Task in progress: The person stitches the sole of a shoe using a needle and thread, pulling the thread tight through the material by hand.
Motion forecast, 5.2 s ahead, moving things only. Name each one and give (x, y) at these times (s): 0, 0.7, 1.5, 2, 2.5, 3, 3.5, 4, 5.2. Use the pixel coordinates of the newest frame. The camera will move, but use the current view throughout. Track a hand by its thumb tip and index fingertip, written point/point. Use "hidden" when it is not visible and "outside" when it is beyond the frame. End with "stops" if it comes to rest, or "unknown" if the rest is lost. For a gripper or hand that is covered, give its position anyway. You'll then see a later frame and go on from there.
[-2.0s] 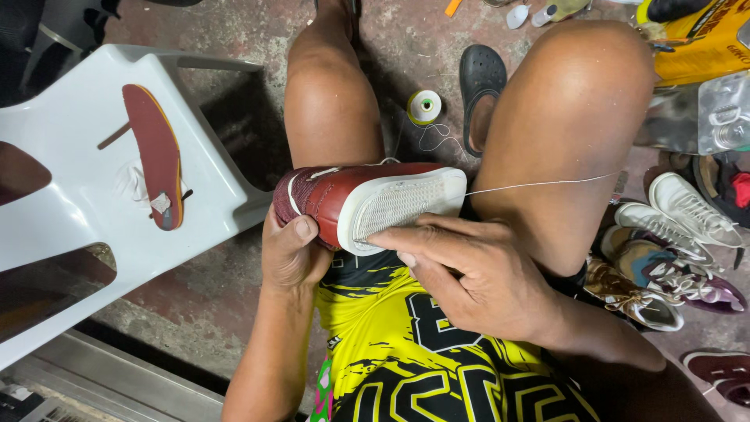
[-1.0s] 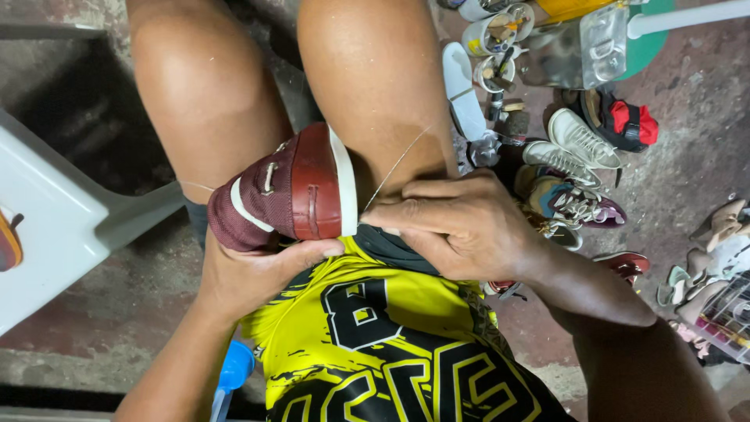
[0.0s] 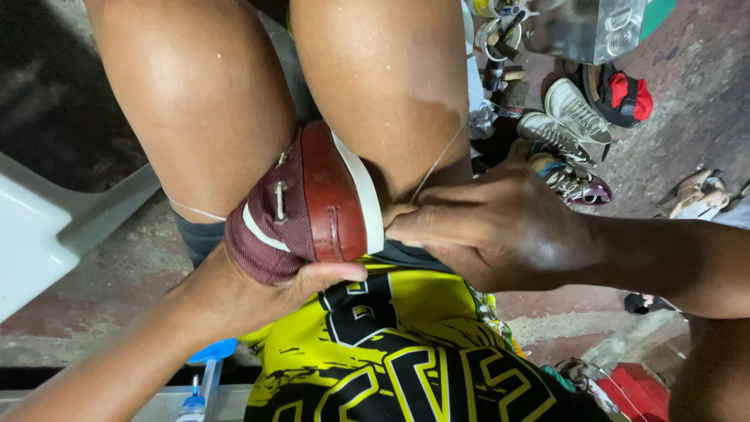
maroon boat shoe with white sole: (307, 205) (297, 202) (372, 188) (381, 179) (397, 171) (327, 189) (319, 187) (306, 184) (293, 187)
stitching awl with wooden handle: (398, 213) (391, 217) (480, 192) (521, 149) (521, 154) hidden hidden hidden (416, 195)
white stitching thread: (437, 162) (437, 162) (196, 253) (195, 246) (194, 239) (326, 191) (455, 143) (455, 143) (483, 118)
left hand: (363, 281)/(358, 223) (347, 292)/(365, 232) (156, 277)/(169, 290) (329, 257)/(342, 220) (290, 282)/(297, 293) (328, 232)/(330, 213) (327, 223)/(317, 159) (319, 215)/(318, 163) (291, 235)/(266, 163)
right hand: (425, 239)/(396, 225) (411, 263)/(390, 253) (462, 202)/(460, 187) (486, 171)/(494, 158) (483, 168)/(492, 159) (454, 216)/(430, 192) (443, 205)/(428, 194) (436, 195)/(424, 194) (419, 199)/(450, 178)

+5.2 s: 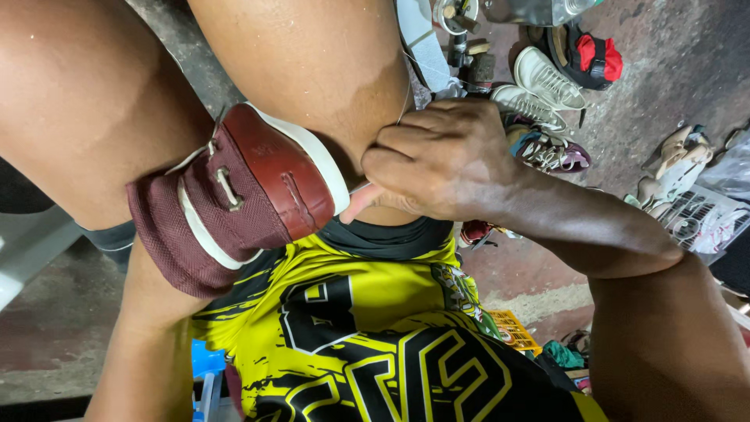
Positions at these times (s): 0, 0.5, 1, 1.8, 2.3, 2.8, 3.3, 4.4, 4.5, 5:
maroon boat shoe with white sole: (240, 197) (231, 212) (221, 198) (221, 198) (221, 198) (221, 198) (221, 198) (216, 212) stops
stitching awl with wooden handle: (359, 188) (433, 104) (458, 164) (444, 195) (442, 194) (440, 193) (439, 192) (378, 195) stops
white stitching thread: (404, 100) (378, 165) (377, 185) (362, 238) (365, 178) (346, 216) (385, 203) (184, 279) (109, 301) (102, 259)
left hand: (248, 246)/(210, 177) (210, 279)/(224, 247) (379, 239)/(337, 217) (364, 258)/(371, 172) (383, 265)/(338, 140) (394, 251)/(367, 110) (152, 270)/(122, 241) (230, 261)/(185, 279) (185, 259)/(120, 310) (34, 271)/(33, 327)
right hand: (363, 191)/(390, 165) (402, 141)/(470, 120) (401, 187)/(463, 152) (400, 224)/(398, 226) (486, 85)/(491, 94) (583, 106)/(581, 75) (435, 201)/(395, 140) (326, 232)/(320, 142) (321, 232)/(314, 143) (334, 231)/(327, 145)

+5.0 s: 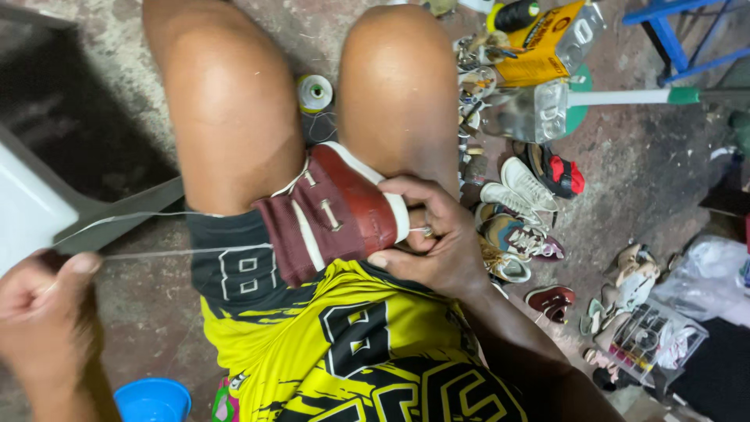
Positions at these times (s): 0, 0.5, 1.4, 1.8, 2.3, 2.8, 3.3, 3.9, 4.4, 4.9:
maroon boat shoe with white sole: (330, 213) (325, 223) (303, 220) (299, 222) (316, 215) (299, 236) (323, 219) (294, 226) (289, 241) (275, 227)
stitching awl with wooden handle: (424, 230) (434, 224) (437, 234) (433, 224) (499, 202) (454, 198) (467, 186) (493, 247) (287, 311) (328, 285)
white stitching thread: (176, 252) (256, 239) (395, 217) (401, 222) (456, 208) (420, 232) (430, 217) (424, 197) stops
left hand: (97, 256)/(73, 311) (268, 288)/(283, 262) (287, 261)/(291, 217) (279, 267)/(267, 216) (293, 265)/(310, 226) (282, 282)/(278, 236) (286, 319)/(280, 236) (179, 275)/(227, 198) (170, 293)/(220, 198) (218, 281)/(221, 201)
right hand: (382, 260)/(391, 189) (390, 252)/(404, 181) (391, 265)/(404, 175) (416, 230)/(422, 228) (501, 197)/(486, 210) (434, 209)/(435, 226) (463, 196)/(447, 220) (457, 238)/(450, 217) (352, 305)/(304, 298) (379, 301)/(350, 278)

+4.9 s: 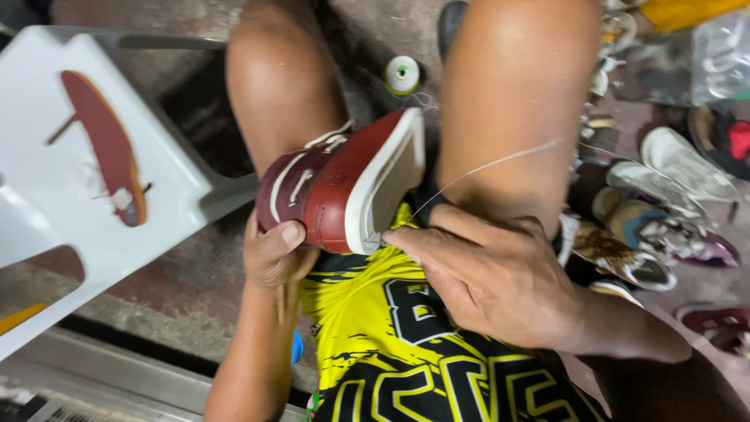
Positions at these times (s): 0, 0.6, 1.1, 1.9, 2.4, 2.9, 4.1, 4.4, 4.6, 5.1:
maroon boat shoe with white sole: (340, 188) (351, 192) (364, 203) (368, 205) (371, 210) (373, 205) (431, 200) (422, 202) (411, 200) (420, 198)
stitching awl with wooden handle: (377, 240) (413, 237) hidden hidden hidden hidden (540, 203) (543, 200) (544, 198) (549, 193)
white stitching thread: (486, 165) (486, 165) (486, 165) (486, 165) (486, 165) (486, 165) (452, 143) (506, 150) (495, 154) (508, 148)
left hand: (295, 230)/(306, 168) (370, 258)/(363, 213) (391, 278)/(389, 252) (393, 288)/(393, 264) (390, 300)/(394, 278) (389, 295)/(404, 283) (259, 246)/(263, 231) (395, 259)/(395, 254) (381, 251)/(385, 231) (385, 245)/(385, 244)
right hand: (427, 263)/(396, 235) (454, 250)/(429, 228) (464, 256)/(442, 236) (457, 272)/(444, 260) (455, 274)/(435, 261) (444, 265)/(433, 262) (524, 217)/(511, 209) (518, 221)/(511, 212) (517, 217)/(507, 210) (524, 215)/(519, 207)

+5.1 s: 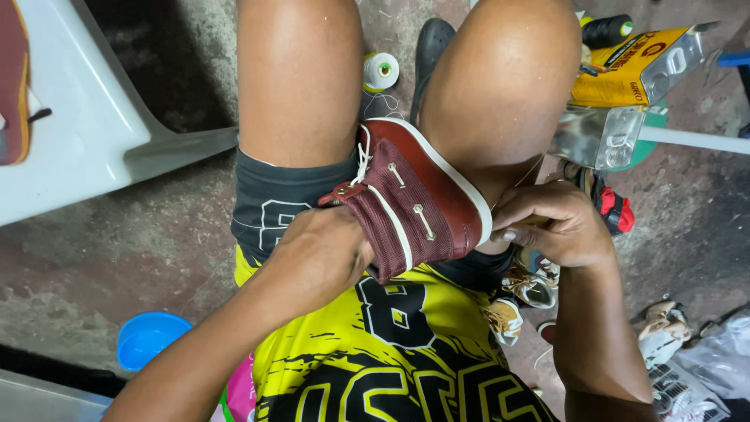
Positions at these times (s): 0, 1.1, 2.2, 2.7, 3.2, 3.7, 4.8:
maroon boat shoe with white sole: (410, 199) (387, 189) (356, 194) (346, 199) (330, 204) (328, 198) (402, 162)
stitching awl with wooden handle: (530, 219) hidden hidden hidden hidden hidden (513, 242)
white stitching thread: (527, 173) (525, 175) (525, 175) (525, 175) (536, 173) (489, 216) (518, 223)
left hand: (369, 244)/(367, 242) (385, 234)/(390, 226) (366, 253)/(373, 210) (350, 257)/(350, 187) (339, 261)/(336, 199) (313, 259)/(315, 223) (486, 226)/(500, 181)
right hand: (502, 235)/(500, 227) (487, 229)/(483, 224) (474, 241)/(476, 229) (482, 243)/(481, 230) (455, 250)/(496, 228) (486, 222)/(538, 213) (476, 266)/(472, 213)

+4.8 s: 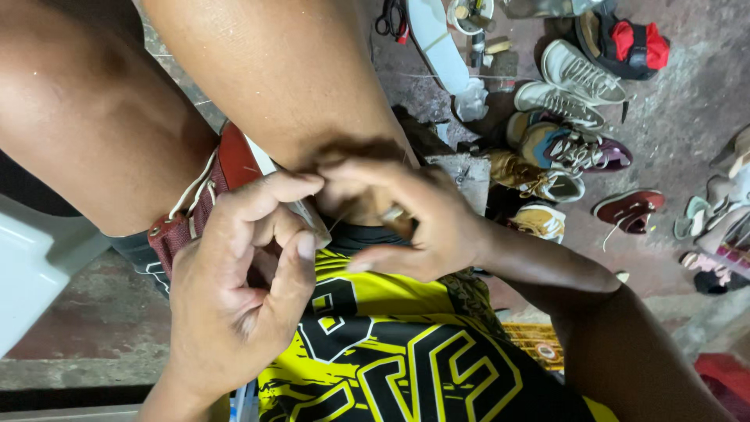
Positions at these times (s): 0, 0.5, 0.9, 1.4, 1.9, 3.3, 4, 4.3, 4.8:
maroon boat shoe with white sole: (217, 188) (217, 188) (217, 188) (217, 188) (217, 188) (224, 219) (220, 224) (227, 222) (252, 201)
stitching awl with wooden handle: (396, 216) (404, 218) hidden hidden hidden (371, 207) (367, 199) (367, 197) (393, 204)
white stitching thread: (334, 223) (337, 252) (371, 194) (352, 209) (338, 245) (179, 299) (343, 204) (346, 200) (346, 195)
left hand: (309, 238)/(299, 184) (353, 267)/(330, 170) (357, 268)/(319, 158) (371, 251)/(320, 135) (331, 273)/(307, 208) (227, 270)/(186, 302) (89, 304)/(67, 309) (253, 267)/(257, 246) (271, 254)/(249, 204)
right hand: (353, 266)/(341, 205) (353, 246)/(354, 238) (552, 84)/(551, 78) (485, 157)/(473, 122) (365, 230)/(335, 202) (324, 247)/(320, 165) (330, 245)/(319, 162) (327, 240)/(313, 159) (370, 251)/(365, 126)

